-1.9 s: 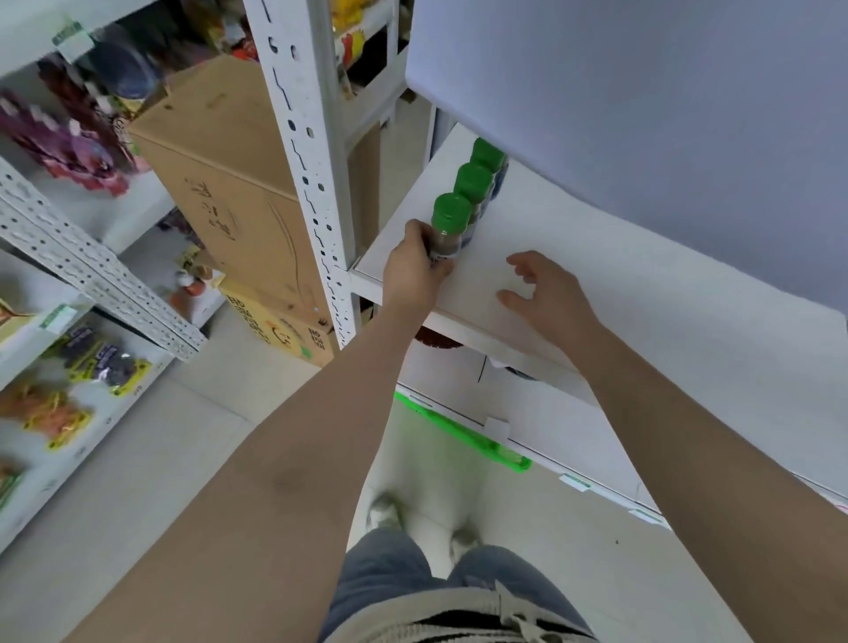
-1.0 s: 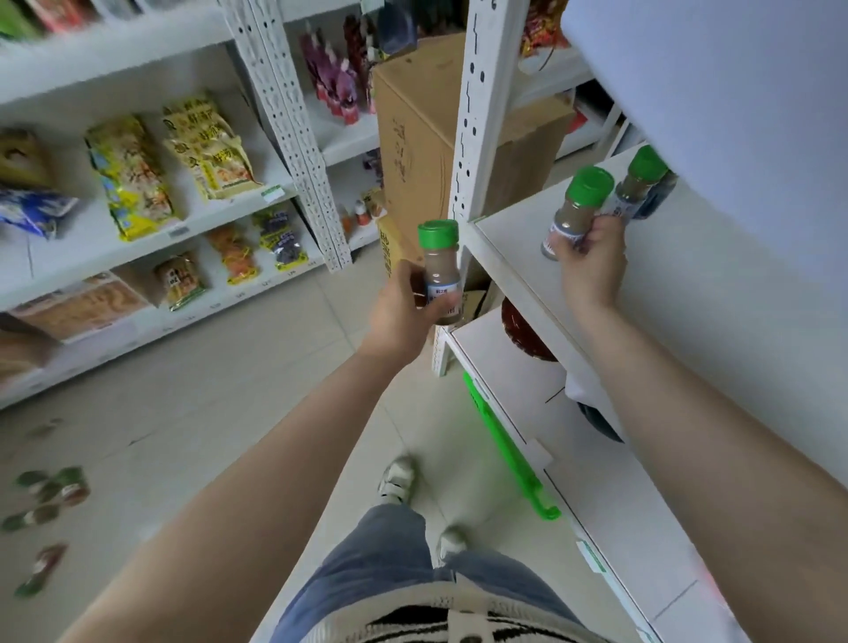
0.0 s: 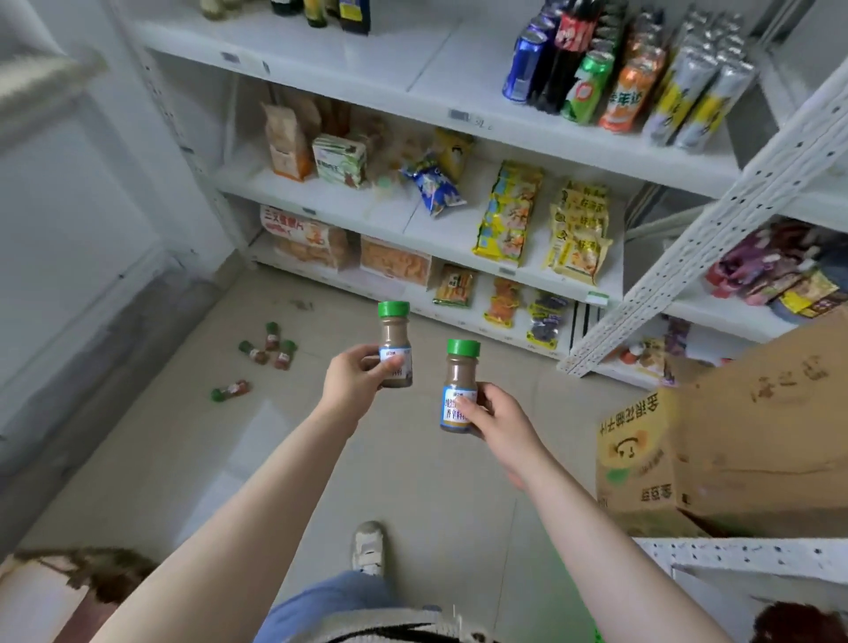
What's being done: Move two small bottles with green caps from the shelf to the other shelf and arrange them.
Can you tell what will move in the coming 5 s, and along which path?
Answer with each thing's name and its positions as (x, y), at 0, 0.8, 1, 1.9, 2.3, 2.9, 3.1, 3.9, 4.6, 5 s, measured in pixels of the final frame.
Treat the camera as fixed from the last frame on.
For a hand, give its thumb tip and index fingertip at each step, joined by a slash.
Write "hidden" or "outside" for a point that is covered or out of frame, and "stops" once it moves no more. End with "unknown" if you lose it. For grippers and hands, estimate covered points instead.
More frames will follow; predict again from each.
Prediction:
green-capped spice bottle, blue label: (395, 345) (364, 81) (372, 35) outside outside outside outside outside hidden hidden
green-capped spice bottle, blue label: (460, 386) (408, 116) (407, 68) (413, 8) (416, 2) outside outside hidden hidden hidden
left hand: (401, 361)/(396, 355) (369, 90)/(367, 87) (376, 45)/(372, 44) (412, 8)/(413, 1) (411, 1)/outside outside outside outside (488, 202)/(519, 197) (475, 382)/(513, 397)
right hand: (454, 401)/(453, 391) (408, 140)/(407, 132) (408, 93)/(407, 84) (412, 28)/(415, 23) (413, 23)/(418, 19) (400, 22)/(409, 6) (403, 23)/(410, 8) (420, 21)/(437, 14) (493, 232)/(530, 231) (448, 447)/(490, 482)

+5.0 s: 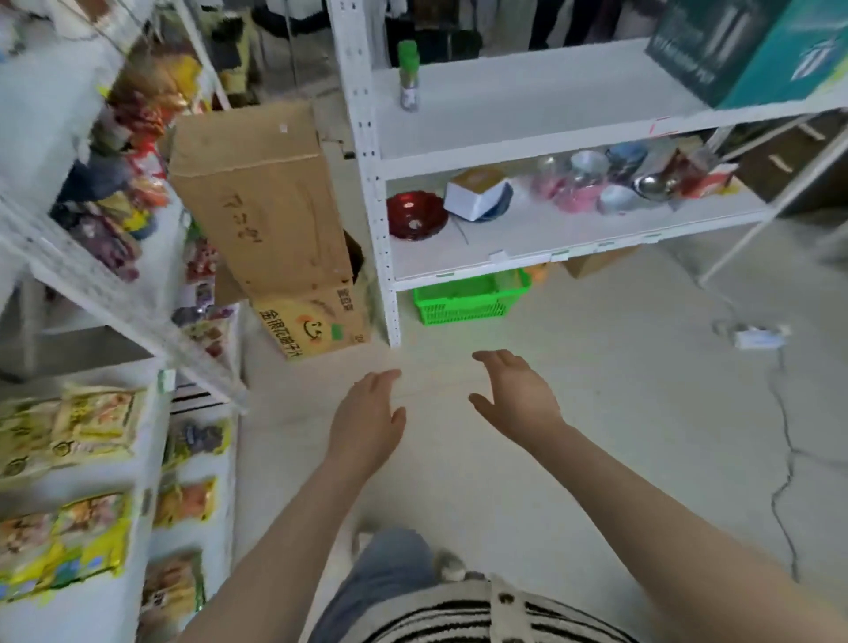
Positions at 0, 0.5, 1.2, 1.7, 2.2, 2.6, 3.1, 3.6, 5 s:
green-capped spice bottle, blue label: (409, 84) (409, 84) (409, 84) (406, 78) (414, 93) (420, 109) (417, 106) (416, 150) outside
green-capped spice bottle, blue label: (408, 50) (408, 50) (408, 50) (408, 50) (408, 50) (408, 50) (419, 60) (456, 104) outside
left hand: (400, 402)/(395, 365) (475, 271)/(472, 247) (453, 154)/(439, 139) (420, 94)/(390, 89) (431, 99)/(414, 104) (435, 110)/(421, 121) (432, 105)/(418, 118) (431, 144)/(418, 162) outside
right hand: (473, 391)/(476, 349) (528, 268)/(537, 240) (500, 151)/(494, 133) (493, 128)/(487, 110) (474, 124)/(470, 109) (423, 96)/(428, 82) (412, 83)/(415, 86) (460, 138)/(443, 133) (170, 636)/outside

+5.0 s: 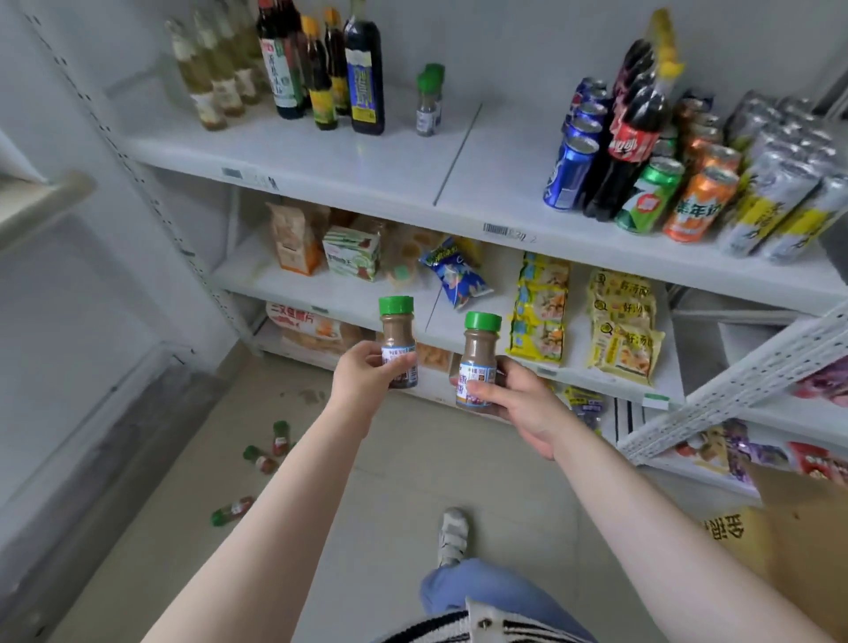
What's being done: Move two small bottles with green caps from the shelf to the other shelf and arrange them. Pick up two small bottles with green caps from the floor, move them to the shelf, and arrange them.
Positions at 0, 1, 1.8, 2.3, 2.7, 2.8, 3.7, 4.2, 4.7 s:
green-capped spice bottle, blue label: (399, 342) (405, 107) (412, 112) (416, 105) stops
green-capped spice bottle, blue label: (477, 361) (432, 127) (431, 131) (412, 140) stops
left hand: (417, 355)/(400, 355) (409, 132)/(409, 122) (418, 141)/(410, 124) (393, 110)/(399, 121) (402, 106)/(402, 119) (403, 106)/(402, 118) (385, 120)/(384, 126) (260, 260)/(251, 248) (118, 469)/(107, 460)
right hand: (465, 388)/(465, 365) (424, 152)/(431, 142) (419, 156)/(429, 140) (400, 159)/(410, 145) (399, 159)/(411, 145) (399, 159)/(411, 145) (411, 167)/(427, 145) (338, 262)/(335, 245) (197, 414)/(193, 399)

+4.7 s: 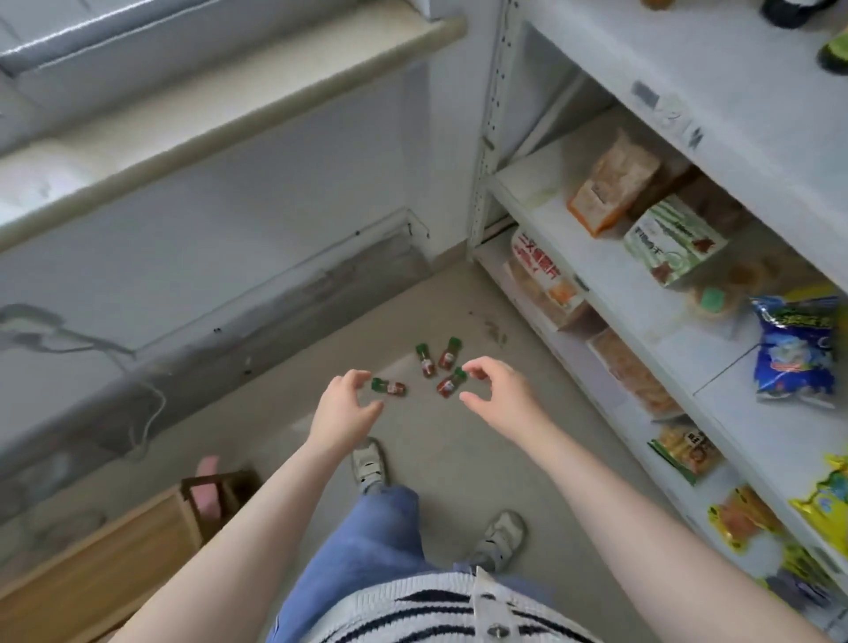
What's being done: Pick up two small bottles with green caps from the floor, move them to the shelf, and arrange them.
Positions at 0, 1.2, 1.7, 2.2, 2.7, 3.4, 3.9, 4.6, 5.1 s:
green-capped spice bottle, orange label: (388, 387) (388, 383) (383, 380) (383, 333) (481, 327) outside outside outside outside
green-capped spice bottle, orange label: (425, 359) (421, 354) (419, 359) (434, 343) (539, 402) outside outside outside outside
left hand: (378, 404)/(370, 379) (394, 381)/(387, 391) (392, 379)/(387, 385) (389, 340)/(384, 345) (480, 344)/(477, 344) outside outside outside outside
right hand: (462, 396)/(463, 372) (421, 366)/(430, 355) (418, 371)/(427, 362) (424, 354)/(430, 355) (524, 405)/(532, 411) outside outside outside outside

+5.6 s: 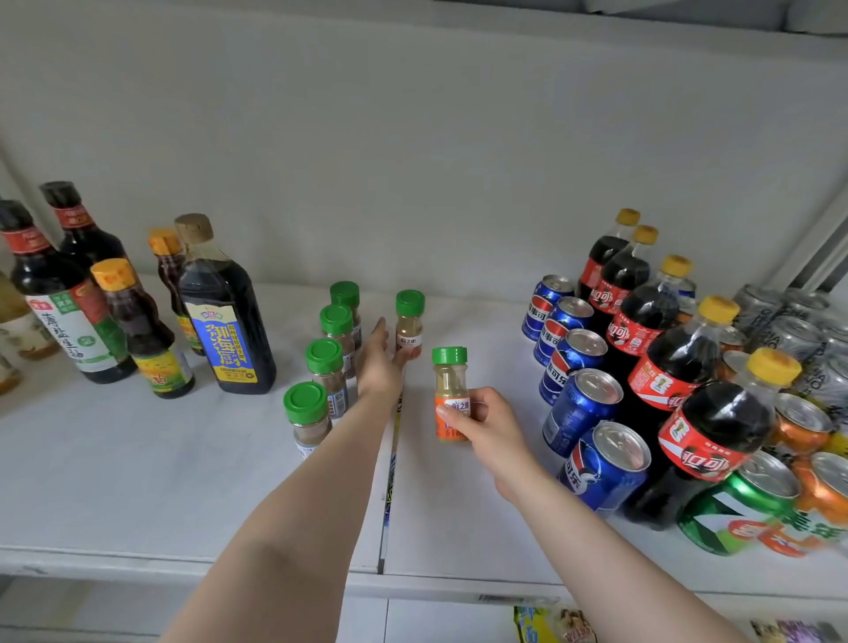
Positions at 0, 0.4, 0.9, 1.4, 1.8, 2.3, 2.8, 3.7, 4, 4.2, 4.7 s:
green-capped spice bottle, orange label: (452, 394) (431, 362) (413, 347) (413, 347) (405, 340) stops
left hand: (408, 350)/(380, 321) (397, 332)/(394, 306) (392, 344)/(406, 317) (390, 347)/(404, 319) (397, 481)/(414, 431) outside unknown
right hand: (440, 410)/(453, 398) (418, 383)/(438, 372) (400, 367)/(413, 357) (399, 380)/(422, 361) (432, 458)/(446, 423) outside outside outside outside outside outside

